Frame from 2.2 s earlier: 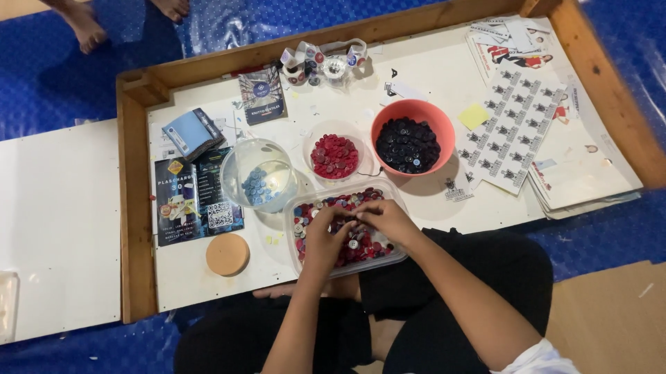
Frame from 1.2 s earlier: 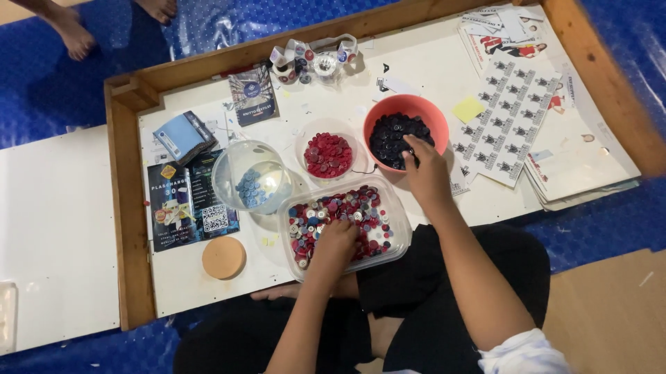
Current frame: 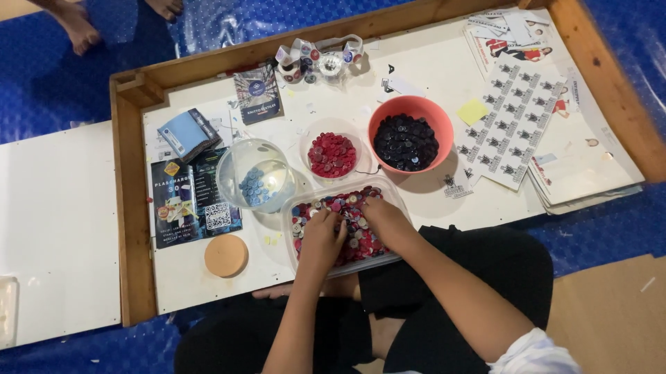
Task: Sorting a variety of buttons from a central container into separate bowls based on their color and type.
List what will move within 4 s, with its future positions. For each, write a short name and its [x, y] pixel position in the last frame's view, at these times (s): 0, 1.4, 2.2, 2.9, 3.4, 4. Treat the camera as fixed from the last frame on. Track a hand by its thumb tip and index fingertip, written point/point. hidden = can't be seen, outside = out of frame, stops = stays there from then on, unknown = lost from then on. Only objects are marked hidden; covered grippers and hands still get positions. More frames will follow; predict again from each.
small dark button: hidden hidden hidden [376, 208] [399, 162] hidden
left hand: [345, 223]/[342, 223] [349, 221]/[346, 220] [360, 240]/[363, 227] [366, 255]/[368, 241] [369, 249]/[371, 244] [355, 216]/[355, 210]
right hand: [369, 220]/[366, 213] [353, 219]/[350, 211] [379, 240]/[381, 237] [374, 217]/[379, 213] [398, 165]/[396, 163] [356, 214]/[355, 203]

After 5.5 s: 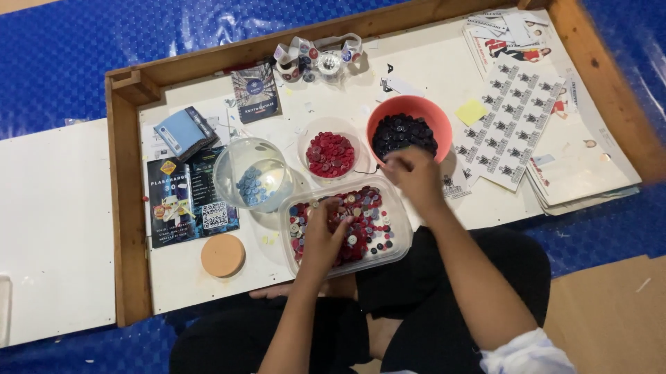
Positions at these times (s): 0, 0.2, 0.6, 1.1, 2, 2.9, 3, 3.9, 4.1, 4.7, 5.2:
small dark button: [386, 160] [406, 137] hidden hidden hidden hidden hidden hidden hidden hidden hidden
left hand: [352, 219]/[340, 202] [361, 224]/[353, 204] [363, 230]/[359, 213] [324, 212]/[326, 202] [342, 232]/[344, 222] [340, 243]/[345, 227] [345, 246]/[345, 226] [356, 240]/[352, 229] [358, 241]/[364, 227] [352, 232]/[349, 223] [353, 224]/[350, 224]
right hand: [389, 163]/[384, 160] [411, 143]/[405, 137] [416, 160]/[421, 161] [347, 222]/[342, 217] [379, 242]/[378, 239] [374, 244]/[369, 236] [374, 242]/[369, 235] [405, 162]/[404, 151] [380, 228]/[382, 223] [368, 227]/[361, 219] [359, 222]/[353, 206]

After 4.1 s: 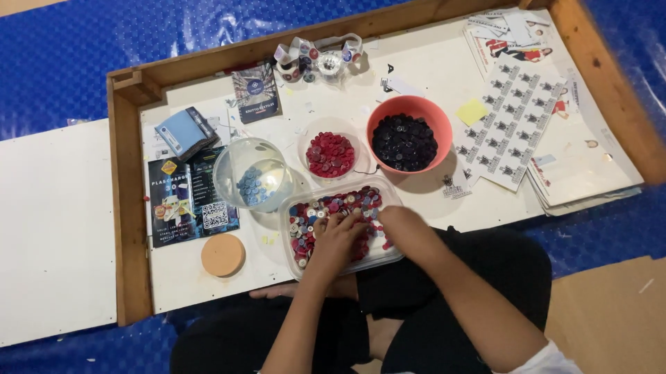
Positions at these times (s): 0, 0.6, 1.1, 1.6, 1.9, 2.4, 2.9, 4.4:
small dark button: hidden [360, 221] [352, 212] [409, 153] hidden hidden hidden hidden
left hand: [359, 243]/[364, 229] [352, 234]/[349, 225] [354, 226]/[350, 226] [327, 233]/[319, 232] [319, 233]/[310, 227] [346, 235]/[338, 232] [344, 232]/[338, 232] [323, 224]/[324, 221]
right hand: [380, 230]/[383, 225] [368, 229]/[362, 221] [359, 224]/[354, 208] [408, 156]/[408, 149] [411, 161]/[405, 153] [381, 242]/[383, 245] [376, 240]/[378, 247] [375, 177]/[368, 173]

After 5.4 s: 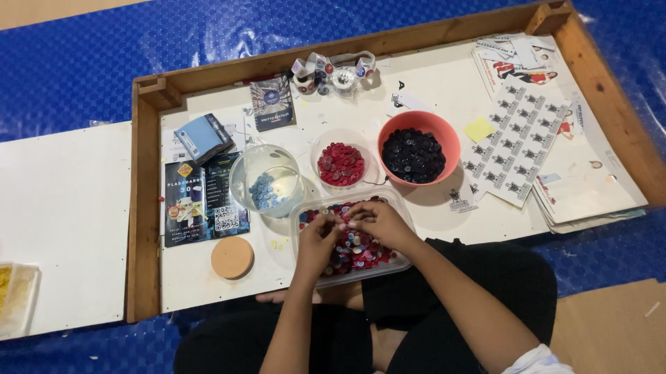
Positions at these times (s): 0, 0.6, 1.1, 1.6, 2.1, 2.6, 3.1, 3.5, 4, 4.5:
small dark button: hidden hidden [343, 222] [418, 155] hidden hidden hidden hidden hidden hidden
small dark button: hidden hidden hidden hidden [346, 220] [397, 172] hidden hidden hidden hidden
left hand: [345, 226]/[343, 222] [331, 238]/[332, 231] [342, 230]/[341, 210] [347, 238]/[342, 231] [346, 231]/[339, 211] [321, 232]/[314, 220] [376, 253]/[379, 236] [311, 239]/[314, 237] [321, 234]/[321, 230] [341, 224]/[341, 221]
right hand: [349, 226]/[345, 214] [353, 223]/[351, 216] [345, 230]/[344, 221] [421, 165]/[417, 154] [346, 225]/[344, 217] [399, 177]/[396, 172] [371, 198]/[366, 195] [356, 214]/[355, 210] [355, 214]/[355, 211] [346, 227]/[346, 220]

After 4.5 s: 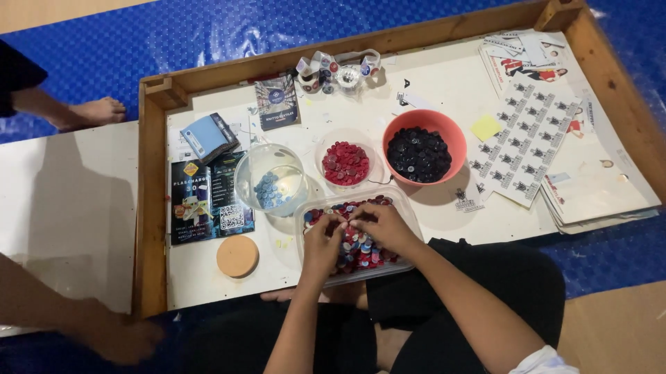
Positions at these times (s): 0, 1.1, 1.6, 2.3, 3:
left hand: [346, 223]/[346, 220] [335, 237]/[343, 221] [310, 238]/[316, 239] [321, 236]/[321, 237] [337, 226]/[339, 223]
right hand: [351, 226]/[351, 219] [375, 202]/[373, 199] [349, 252]/[354, 246] [347, 238]/[347, 230] [343, 228]/[339, 218]

